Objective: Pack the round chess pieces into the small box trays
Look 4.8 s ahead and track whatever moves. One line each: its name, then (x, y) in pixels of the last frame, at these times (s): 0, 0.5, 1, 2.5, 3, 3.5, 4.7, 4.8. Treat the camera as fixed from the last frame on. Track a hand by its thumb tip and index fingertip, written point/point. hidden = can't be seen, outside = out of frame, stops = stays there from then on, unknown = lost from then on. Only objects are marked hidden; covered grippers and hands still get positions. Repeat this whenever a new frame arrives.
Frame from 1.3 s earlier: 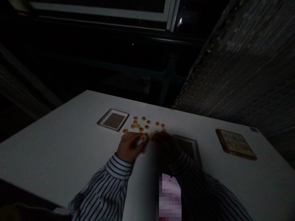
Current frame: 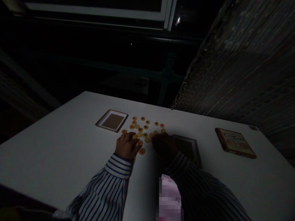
round wooden chess piece with black character: hidden hidden hidden (146, 139) (148, 140) (146, 147) hidden hidden
left hand: (140, 145)/(139, 140) (141, 144)/(141, 137) (140, 143)/(141, 136) (146, 145)/(146, 136) (147, 145)/(147, 139) (148, 147)/(148, 142) (148, 139)/(149, 133) (149, 136)/(151, 130)
right hand: (153, 141)/(153, 141) (151, 142)/(150, 136) (149, 145)/(147, 142) (147, 141)/(145, 141) (151, 139)/(147, 140) unknown

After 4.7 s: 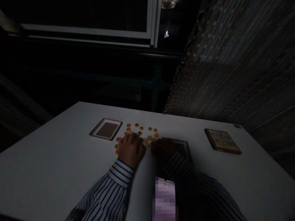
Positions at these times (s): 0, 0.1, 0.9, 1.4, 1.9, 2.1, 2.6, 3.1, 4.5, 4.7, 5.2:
left hand: (142, 145)/(143, 138) (143, 141)/(144, 136) (151, 147)/(151, 140) (152, 145)/(152, 141) (152, 145)/(152, 141) (151, 145)/(151, 141) (150, 145)/(150, 141) (148, 149)/(147, 143) (147, 142)/(147, 139) stops
right hand: (153, 149)/(153, 147) (154, 149)/(153, 147) (152, 141)/(150, 142) (153, 142)/(150, 143) (153, 142)/(151, 142) (153, 142)/(150, 140) (151, 144)/(148, 144) (154, 145)/(155, 147) (154, 146)/(153, 141) (154, 144)/(152, 139) (152, 145)/(149, 139)

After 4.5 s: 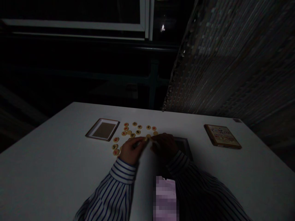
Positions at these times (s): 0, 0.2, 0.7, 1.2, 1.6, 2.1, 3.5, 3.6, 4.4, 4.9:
round wooden chess piece with dark character: (148, 138) (148, 137) (146, 139) (147, 141) (147, 140) (150, 140) (168, 143) (169, 143) (168, 141) (168, 142)
left hand: (145, 141)/(145, 138) (145, 141)/(145, 138) (145, 140)/(146, 139) (146, 140)/(147, 138) (148, 143)/(148, 137) (153, 144)/(150, 137) (171, 146)/(168, 141) (172, 146)/(169, 141) (170, 146)/(166, 140) (169, 145)/(165, 140)
right hand: (153, 145)/(152, 139) (153, 143)/(150, 138) (151, 144)/(147, 138) (149, 144)/(148, 139) (149, 143)/(147, 139) (162, 140)/(159, 133) (173, 140)/(169, 140) (171, 143)/(168, 142) stops

